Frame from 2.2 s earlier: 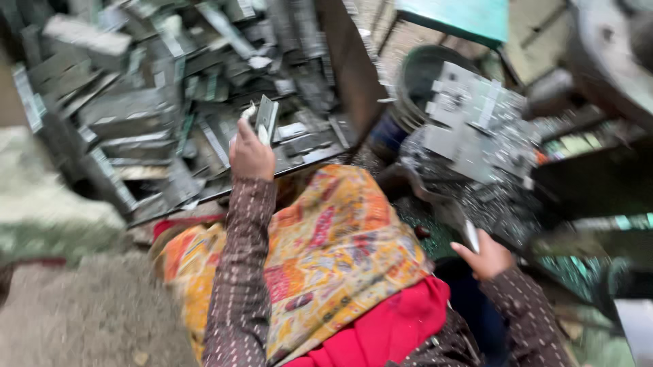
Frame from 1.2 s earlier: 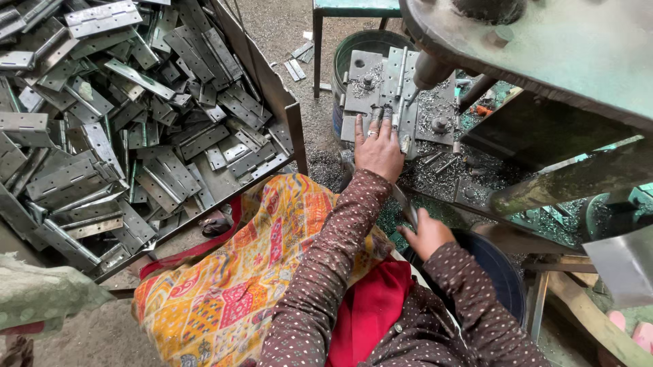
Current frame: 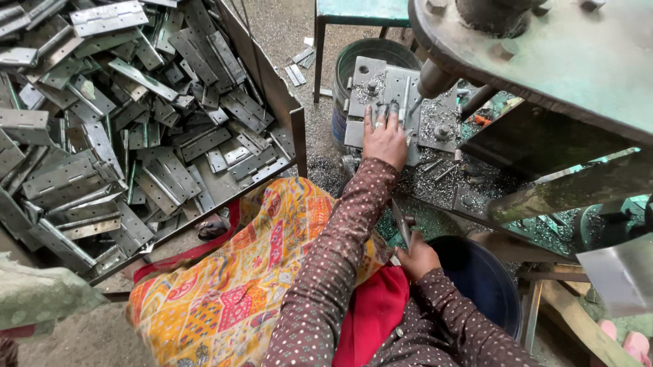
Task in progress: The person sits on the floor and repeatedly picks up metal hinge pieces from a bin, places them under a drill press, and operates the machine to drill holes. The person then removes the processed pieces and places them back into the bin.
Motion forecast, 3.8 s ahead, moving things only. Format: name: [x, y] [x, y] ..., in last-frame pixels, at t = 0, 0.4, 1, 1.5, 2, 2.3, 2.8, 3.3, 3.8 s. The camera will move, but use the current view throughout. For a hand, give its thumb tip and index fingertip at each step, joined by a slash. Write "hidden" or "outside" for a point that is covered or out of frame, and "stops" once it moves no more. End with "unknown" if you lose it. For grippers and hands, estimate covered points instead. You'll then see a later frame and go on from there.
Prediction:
steel butt hinge: [401, 99] [401, 90] [396, 123] [396, 134] [388, 124] [404, 131] [400, 132] [400, 127] [399, 111]
metal drill press lever: [401, 223] [411, 211] [409, 209] [409, 216] [410, 211] [410, 208] [407, 219] stops
left hand: [398, 134]/[395, 134] [398, 123]/[393, 125] [395, 163]/[391, 155] [406, 155]/[401, 154] [394, 140]/[370, 126] [399, 156]/[393, 143] [395, 151]/[389, 142] [395, 154]/[392, 144] [395, 141]/[392, 134]
right hand: [395, 244]/[415, 228] [403, 233]/[424, 227] [416, 219]/[434, 197] [418, 218]/[441, 199] [420, 219]/[435, 200] [420, 222]/[431, 204] [401, 239]/[421, 229] [396, 243]/[412, 222] [397, 240]/[415, 228]

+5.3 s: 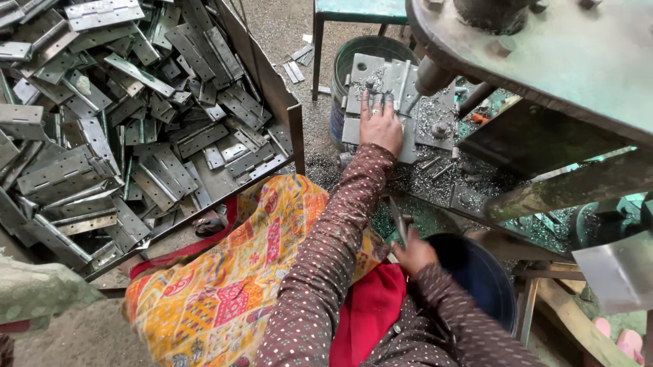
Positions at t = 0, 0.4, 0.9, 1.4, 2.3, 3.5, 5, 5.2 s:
steel butt hinge: [402, 86] [396, 86] [396, 86] [396, 86] [396, 86] [399, 61] hidden hidden
steel butt hinge: [156, 182] [156, 182] [156, 188] [150, 184] [383, 136] [393, 113] [397, 83] [400, 80]
metal drill press lever: [399, 221] [407, 217] [415, 208] [409, 207] [404, 211] [397, 220] stops
left hand: [396, 121]/[391, 123] [328, 160]/[327, 146] [165, 192]/[148, 192] [149, 189]/[146, 188] [388, 158]/[391, 139] [394, 138]/[385, 137] [392, 117]/[387, 123] [389, 119]/[385, 123]
right hand: [394, 242]/[411, 234] [401, 235]/[420, 235] [410, 228]/[425, 226] [402, 225]/[415, 225] [392, 227]/[413, 221] [389, 234]/[405, 228] [391, 234]/[410, 233] [387, 233]/[400, 219]

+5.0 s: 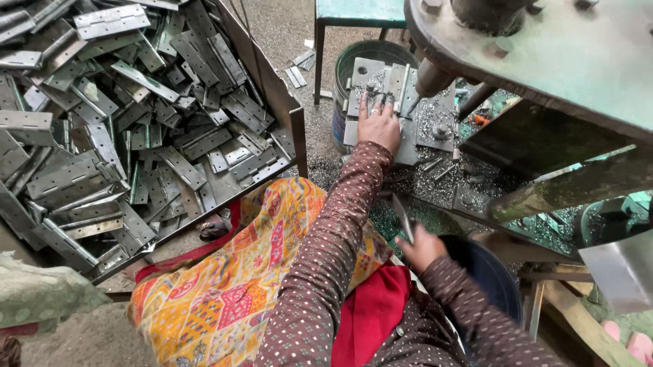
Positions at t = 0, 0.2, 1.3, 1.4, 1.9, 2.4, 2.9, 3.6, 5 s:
steel butt hinge: [400, 89] [403, 86] [393, 136] [380, 132] [402, 128] [403, 113] [393, 132] stops
metal drill press lever: [403, 218] [402, 219] [415, 212] [415, 212] [411, 215] [414, 208] [412, 213] [406, 226] [406, 226]
left hand: [395, 122]/[391, 128] [392, 124]/[389, 128] [390, 152]/[396, 125] [377, 153]/[372, 144] [399, 147]/[394, 135] [400, 134]/[396, 127] [434, 232]/[428, 212] [414, 271]/[409, 250] [438, 295]/[435, 296]
right hand: [397, 239]/[416, 237] [392, 238]/[405, 224] [425, 207]/[436, 196] [424, 209]/[436, 198] [410, 224]/[426, 210] [405, 231]/[424, 221] [394, 227]/[396, 218] [430, 202]/[437, 194] [352, 319]/[357, 310]

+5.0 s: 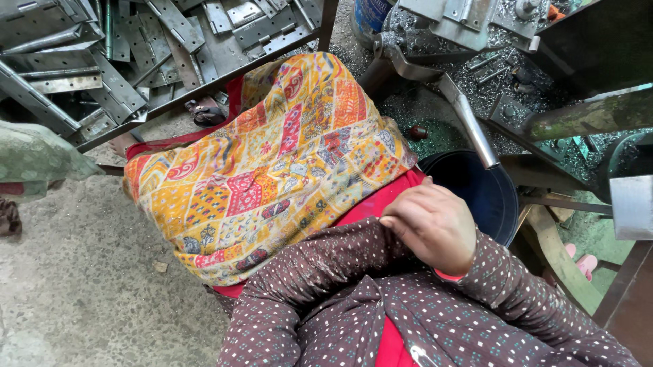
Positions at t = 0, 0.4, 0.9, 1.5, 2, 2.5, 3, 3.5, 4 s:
steel butt hinge: [466, 9] [466, 9] outside outside outside outside outside outside outside
steel butt hinge: [178, 22] [178, 22] [178, 22] [178, 22] [178, 22] [178, 22] [178, 22] [178, 22] [175, 35]
metal drill press lever: [471, 124] [471, 124] [456, 121] [451, 130] [448, 129] [445, 129] [427, 138] [446, 113] [455, 115]
left hand: [461, 213]/[456, 213] [433, 181]/[431, 175] [461, 33]/[456, 23] [456, 34]/[452, 33] [463, 23]/[457, 24] outside/[460, 6] [459, 4]/[451, 6] [215, 24]/[187, 21] [176, 57]/[166, 46]
right hand: [386, 223]/[392, 215] [480, 123]/[498, 109] [437, 147]/[463, 122] [435, 153]/[460, 146] [434, 153]/[458, 149] [429, 153]/[456, 148] [414, 160]/[429, 156] [439, 133]/[464, 133] [448, 137]/[466, 135]

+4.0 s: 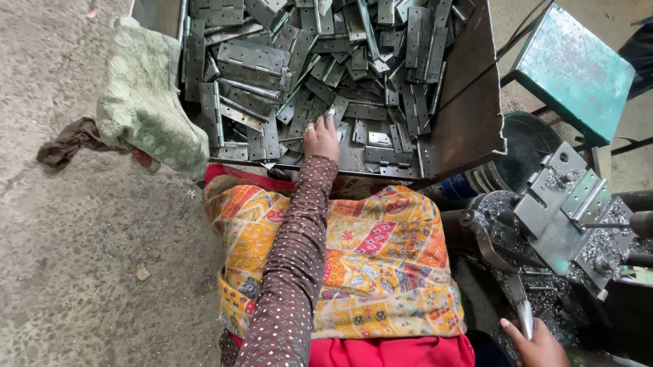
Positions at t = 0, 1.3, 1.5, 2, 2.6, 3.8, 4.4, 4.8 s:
steel butt hinge: [587, 199] [587, 199] [594, 193] [604, 179] hidden hidden hidden hidden
steel butt hinge: [336, 113] [565, 239] [566, 233] [572, 217] [584, 214] [567, 254] [541, 207] [560, 242]
metal drill press lever: [521, 308] [526, 316] [501, 318] [513, 313] [501, 318] [560, 334] [555, 323] [553, 329]
left hand: [330, 129]/[329, 118] [554, 265]/[556, 250] [553, 256]/[555, 244] [563, 241]/[560, 235] [576, 252]/[558, 238] [559, 272]/[574, 263] [561, 243]/[565, 236] [554, 271]/[560, 248]
right hand: [504, 321]/[518, 329] [496, 319]/[518, 331] [476, 323]/[493, 326] [486, 322]/[506, 329] [474, 323]/[490, 327] [525, 323]/[548, 320] [527, 322]/[551, 319] [522, 326]/[543, 322]

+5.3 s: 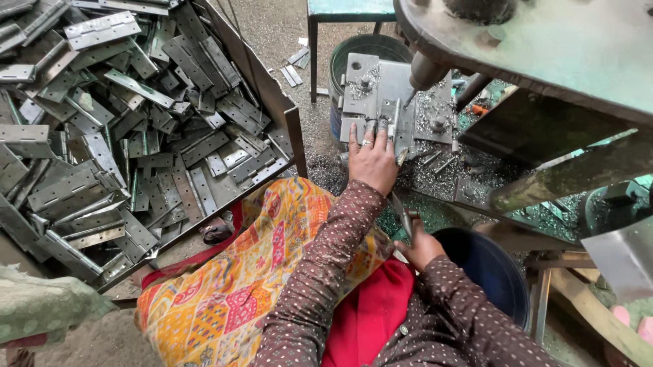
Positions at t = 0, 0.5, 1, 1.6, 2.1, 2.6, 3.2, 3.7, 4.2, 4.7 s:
steel butt hinge: [396, 123] [394, 107] [396, 110] [395, 99] [393, 99] hidden hidden hidden hidden hidden
metal drill press lever: [404, 218] [404, 217] [405, 222] [402, 219] [398, 230] [416, 218] stops
yellow patterned cloth: [245, 279] [245, 279] [245, 279] [245, 279] [245, 279] [245, 279] [276, 276] [299, 279] [308, 282] [301, 282]
left hand: [388, 149]/[386, 138] [389, 140]/[386, 141] [386, 142]/[385, 140] [390, 135]/[387, 134] [388, 130]/[385, 135] [287, 227]/[286, 211] [255, 250]/[251, 236] [316, 309]/[319, 277] [354, 326]/[353, 303] [342, 332]/[343, 305]
right hand: [398, 243]/[418, 218] [397, 239]/[415, 226] [398, 243]/[412, 233] [396, 242]/[411, 234] [393, 247]/[410, 233] [413, 225]/[407, 229] [389, 260]/[389, 242] [439, 245]/[443, 243] [446, 286]/[446, 278] [402, 281]/[396, 266]

